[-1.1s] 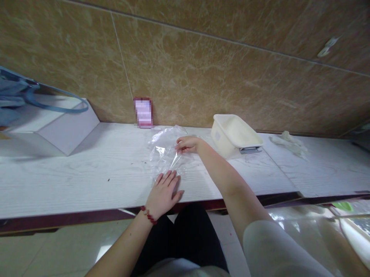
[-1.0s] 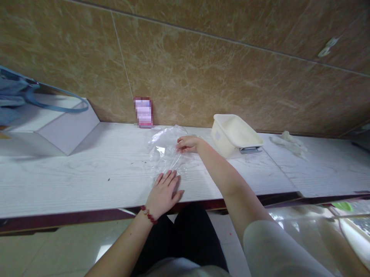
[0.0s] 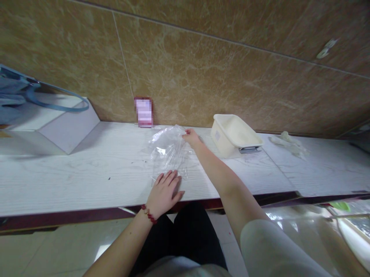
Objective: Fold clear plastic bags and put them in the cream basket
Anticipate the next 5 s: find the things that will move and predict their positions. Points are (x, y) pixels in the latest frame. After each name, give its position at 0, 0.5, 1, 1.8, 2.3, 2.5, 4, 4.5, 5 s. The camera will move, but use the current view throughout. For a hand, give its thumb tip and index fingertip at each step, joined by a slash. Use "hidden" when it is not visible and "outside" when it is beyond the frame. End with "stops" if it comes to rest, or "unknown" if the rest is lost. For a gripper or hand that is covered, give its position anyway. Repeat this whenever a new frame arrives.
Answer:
clear plastic bag: (171, 158) (168, 162) (169, 162) (179, 173) (187, 167) (189, 164) (180, 158) (159, 151) (180, 167)
left hand: (181, 191)/(181, 177) (153, 186)/(153, 178) (154, 182)/(154, 183) (192, 197)/(194, 192) (163, 164)/(164, 159) (169, 167)/(170, 164) (155, 173)/(153, 172) (127, 172)/(126, 169) (159, 183)/(158, 183)
right hand: (182, 136)/(185, 132) (188, 180)/(183, 174) (185, 179)/(182, 179) (206, 163)/(205, 165) (208, 164)/(212, 159) (211, 161)/(213, 156) (181, 125)/(179, 120) (182, 129)/(181, 125) (197, 151)/(195, 149)

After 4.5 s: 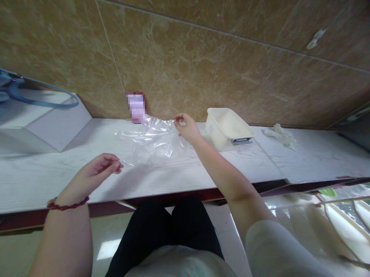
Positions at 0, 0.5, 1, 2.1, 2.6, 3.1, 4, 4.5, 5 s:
clear plastic bag: (151, 145) (174, 161) (171, 167) (172, 169) (172, 169) (172, 166) (173, 171) (174, 162) (174, 160)
left hand: (120, 166)/(119, 163) (154, 176)/(153, 176) (148, 175)/(149, 171) (156, 194)/(162, 190) (159, 193)/(164, 186) (163, 182)/(166, 173) (149, 180)/(152, 177) (150, 168)/(150, 167) unknown
right hand: (174, 122)/(174, 119) (191, 145)/(189, 143) (197, 152)/(194, 149) (191, 192)/(190, 176) (181, 180)/(180, 176) (182, 176)/(181, 175) (203, 174)/(199, 173) (202, 168)/(199, 168) (197, 157)/(198, 160)

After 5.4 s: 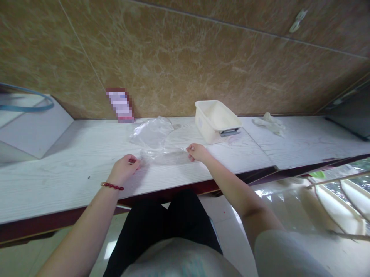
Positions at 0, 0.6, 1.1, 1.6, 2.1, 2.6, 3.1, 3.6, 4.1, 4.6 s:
left hand: (140, 162)/(138, 163) (140, 158)/(138, 159) (145, 154)/(141, 151) (148, 170)/(146, 153) (138, 153)/(137, 149) (161, 145)/(160, 146) (160, 141)/(157, 139) (158, 145)/(154, 138) (144, 161)/(142, 161) (138, 157)/(135, 160)

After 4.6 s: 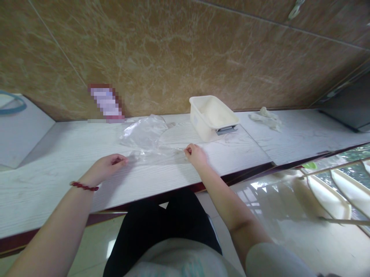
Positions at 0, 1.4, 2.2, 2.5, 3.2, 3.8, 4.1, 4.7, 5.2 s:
left hand: (129, 161)/(126, 163) (143, 158)/(146, 152) (164, 157)/(165, 148) (158, 158)/(157, 147) (133, 155)/(124, 142) (161, 167)/(152, 155) unknown
right hand: (186, 150)/(187, 151) (177, 151)/(174, 147) (167, 159)/(167, 149) (167, 159)/(172, 147) (174, 157)/(179, 144) (153, 152)/(161, 141) (156, 151)/(158, 143) (160, 150)/(161, 141) (161, 149)/(160, 140)

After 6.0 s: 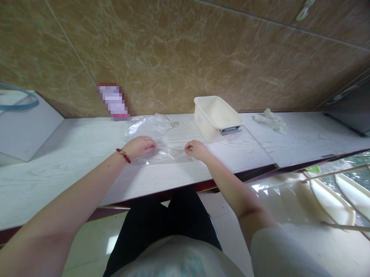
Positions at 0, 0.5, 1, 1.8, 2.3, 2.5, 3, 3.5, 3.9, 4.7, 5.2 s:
clear plastic bag: (162, 154) (162, 156) (162, 156) (160, 156) (159, 157) (160, 157) (158, 156) (157, 157) (160, 157) (161, 157) (154, 156)
left hand: (154, 147)/(155, 148) (151, 158)/(156, 157) (151, 164)/(158, 161) (158, 172)/(159, 160) (155, 175)/(159, 160) (154, 175)/(159, 160) (137, 155)/(140, 146) (141, 151)/(138, 152) (160, 158)/(159, 147) (171, 167)/(165, 152) (169, 166)/(160, 153)
right hand: (186, 151)/(185, 150) (188, 152)/(186, 152) (188, 151)/(186, 149) (157, 168)/(157, 154) (159, 167)/(159, 154) (164, 166)/(164, 153) (165, 165)/(165, 152) (157, 169)/(159, 155) (158, 170)/(159, 156) (186, 149)/(186, 150) (163, 143)/(165, 140)

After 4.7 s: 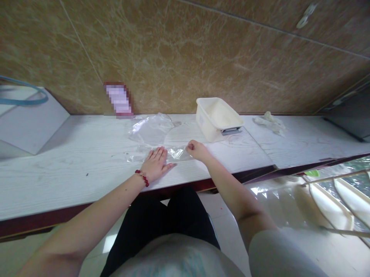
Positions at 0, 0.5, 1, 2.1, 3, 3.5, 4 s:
clear plastic bag: (164, 155) (157, 153) (152, 153) (148, 154) (149, 150) (147, 150) (150, 152)
left hand: (173, 164)/(167, 150) (171, 164)/(163, 151) (171, 164)/(165, 159) (157, 162)/(152, 148) (143, 144)/(146, 144) (141, 149)/(144, 143) (146, 143)/(149, 142)
right hand: (187, 148)/(188, 149) (166, 141)/(168, 138) (161, 144)/(158, 141) (152, 143)/(156, 147) (155, 147)/(158, 146) (154, 156)/(152, 150) (156, 151)/(154, 148)

